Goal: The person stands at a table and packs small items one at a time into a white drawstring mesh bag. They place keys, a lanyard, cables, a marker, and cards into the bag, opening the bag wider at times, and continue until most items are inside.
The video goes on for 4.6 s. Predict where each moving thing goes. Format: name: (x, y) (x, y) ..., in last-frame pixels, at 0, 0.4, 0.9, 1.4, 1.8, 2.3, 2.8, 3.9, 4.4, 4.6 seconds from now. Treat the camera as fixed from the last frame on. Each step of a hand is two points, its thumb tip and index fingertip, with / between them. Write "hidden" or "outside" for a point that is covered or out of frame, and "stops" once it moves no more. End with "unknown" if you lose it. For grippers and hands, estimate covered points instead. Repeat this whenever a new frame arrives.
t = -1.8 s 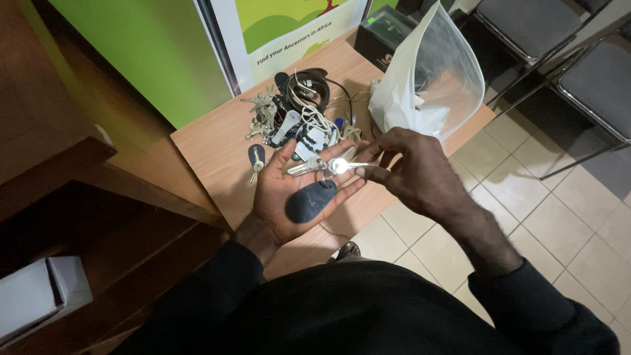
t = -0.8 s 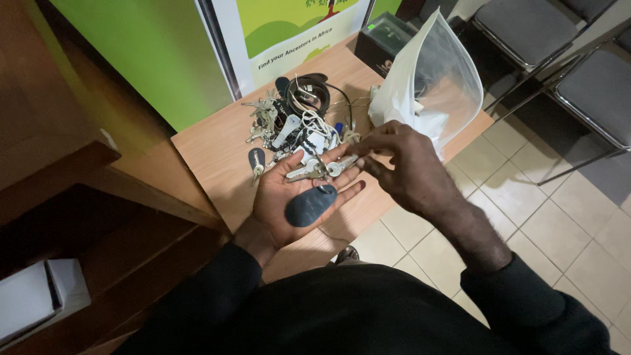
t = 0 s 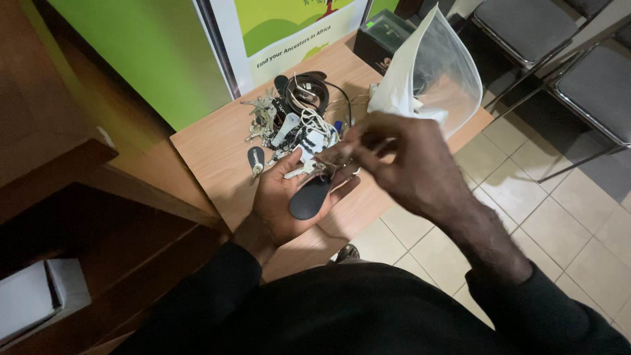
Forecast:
silver keys with dark oval tag: (314, 187) (299, 184) (361, 201) (381, 195) (432, 99) hidden hidden hidden hidden hidden
keys with dark SIDE EXIT tag: (256, 162) (256, 162) (256, 162) (256, 162) (256, 162) (256, 162) (256, 162) (272, 179) (283, 181) (335, 184)
left hand: (298, 149)/(341, 154) (290, 155)/(318, 140) (337, 152)/(358, 153) (304, 155)/(328, 164) (309, 153)/(333, 162) (299, 151)/(324, 159) (309, 169)/(327, 176) (275, 199)/(269, 195) (287, 187)/(292, 192) (322, 195)/(329, 196)
right hand: (351, 151)/(349, 149) (362, 159)/(352, 154) (370, 168)/(344, 182) (388, 179)/(373, 173) (452, 82)/(437, 85) (466, 73)/(432, 97) (445, 111)/(431, 104) (360, 211)/(348, 205) (355, 201)/(345, 197) (355, 187)/(351, 181)

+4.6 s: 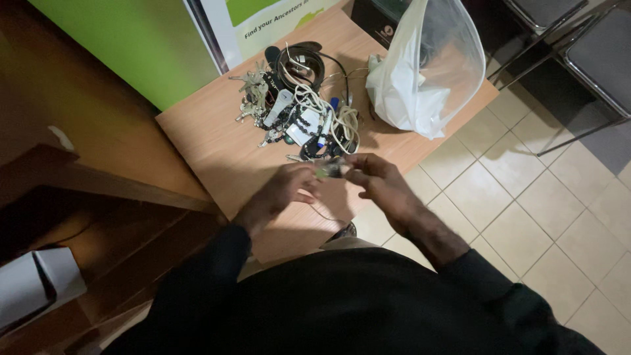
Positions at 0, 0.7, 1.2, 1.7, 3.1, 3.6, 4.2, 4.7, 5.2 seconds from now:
keys with dark SIDE EXIT tag: (329, 171) (326, 186) (343, 190) (330, 187) (335, 170) (327, 165) (352, 186) (347, 177) (462, 83)
left hand: (316, 179)/(324, 179) (306, 163)/(308, 186) (318, 170)/(329, 178) (327, 184)/(333, 167) (316, 170)/(326, 172) (304, 164)/(305, 172) (335, 195)/(344, 202) (315, 167)/(325, 179) (310, 148)/(331, 162)
right hand: (351, 172)/(347, 164) (335, 192)/(328, 175) (351, 169)/(342, 185) (359, 165)/(353, 188) (357, 185)/(346, 174) (360, 172)/(354, 187) (377, 175)/(367, 169) (364, 176)/(346, 177) (471, 94)/(445, 92)

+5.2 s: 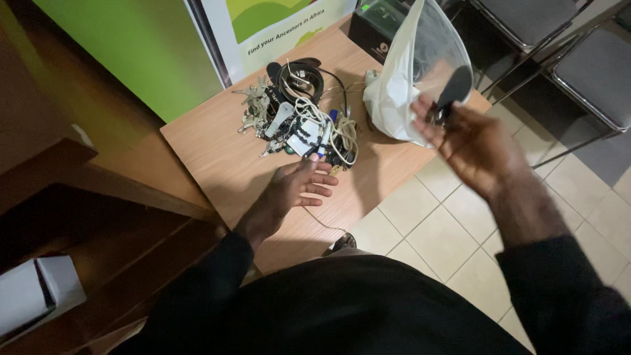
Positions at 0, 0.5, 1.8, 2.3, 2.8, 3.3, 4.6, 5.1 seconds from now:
silver wristwatch: (280, 118) (280, 118) (280, 118) (288, 124) (286, 123) (284, 161) (330, 196) (331, 185)
left hand: (311, 156)/(331, 170) (312, 165)/(329, 176) (287, 150)/(285, 144) (295, 155)/(279, 139) (296, 162)/(285, 147) (284, 174)/(281, 164) (319, 182)/(320, 193) (306, 178)/(318, 170)
right hand: (461, 105)/(437, 104) (458, 74)/(445, 79) (361, 188)/(348, 190) (368, 191)/(354, 191) (368, 194)/(355, 195) (368, 200)/(355, 201) (342, 182)/(333, 192) (353, 181)/(343, 171)

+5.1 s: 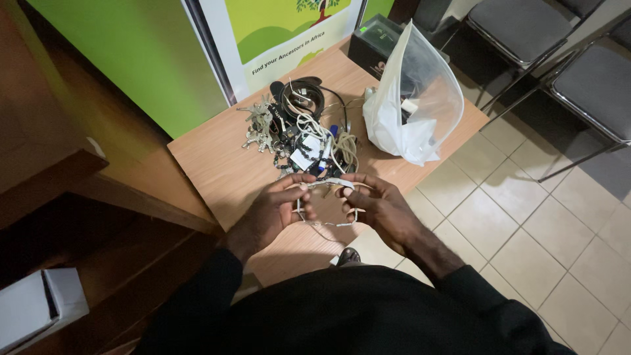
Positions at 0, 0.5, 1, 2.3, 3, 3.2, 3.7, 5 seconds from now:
left hand: (305, 190)/(316, 182) (321, 204)/(330, 179) (305, 188)/(306, 169) (315, 192)/(316, 172) (313, 196)/(309, 173) (307, 191)/(302, 169) (319, 197)/(317, 168) (323, 199)/(324, 173)
right hand: (351, 193)/(342, 184) (348, 212)/(341, 202) (332, 225)/(327, 216) (333, 211)/(328, 201) (333, 222)/(328, 208) (336, 223)/(328, 205) (334, 213)/(328, 199) (343, 200)/(337, 204)

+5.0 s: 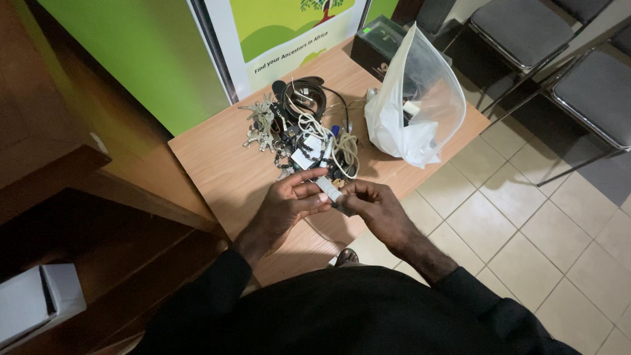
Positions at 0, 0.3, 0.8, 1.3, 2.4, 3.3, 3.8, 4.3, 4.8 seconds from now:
silver wristwatch: (329, 190) (331, 193) (332, 194) (330, 201) (322, 213) (334, 212) (416, 153) (416, 112) (388, 115)
left hand: (324, 198)/(325, 172) (322, 194)/(323, 171) (323, 199)/(328, 173) (312, 186)/(321, 191) (307, 200)/(307, 220) (317, 197)/(322, 216) (336, 144)/(349, 167) (349, 153)/(360, 171) (301, 164)/(320, 187)
right hand: (344, 199)/(338, 203) (349, 189)/(338, 200) (356, 193)/(338, 197) (353, 196)/(342, 189) (347, 206)/(340, 208) (356, 206)/(350, 218) (423, 149)/(410, 142) (427, 116)/(420, 104) (409, 107)/(400, 103)

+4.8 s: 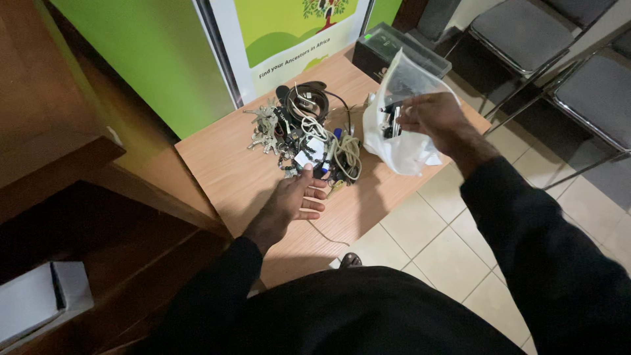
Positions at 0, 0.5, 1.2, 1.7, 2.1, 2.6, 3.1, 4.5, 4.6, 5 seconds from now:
white mesh bag: (402, 120) (418, 122) (420, 117) (436, 82) (434, 84) (429, 86) stops
bundled white cord with keys: (347, 158) (347, 158) (347, 158) (347, 158) (347, 158) (347, 158) (347, 158) (347, 158) (343, 153) (335, 152)
left hand: (306, 165)/(324, 189) (352, 122)/(346, 137) (390, 64)/(392, 60) outside/(383, 7) outside/(386, 5) (359, 11)/(359, 19) (304, 168)/(307, 171) (304, 190)/(309, 192) (311, 188)/(314, 186) (331, 169)/(332, 169)
right hand: (411, 109)/(403, 106) (412, 165)/(440, 160) (432, 169)/(429, 177) (532, 64)/(525, 90) (515, 81)/(513, 100) (534, 94)/(507, 106) (399, 179)/(382, 190) (347, 189)/(347, 180) (346, 189)/(346, 180) (343, 157)/(344, 156)

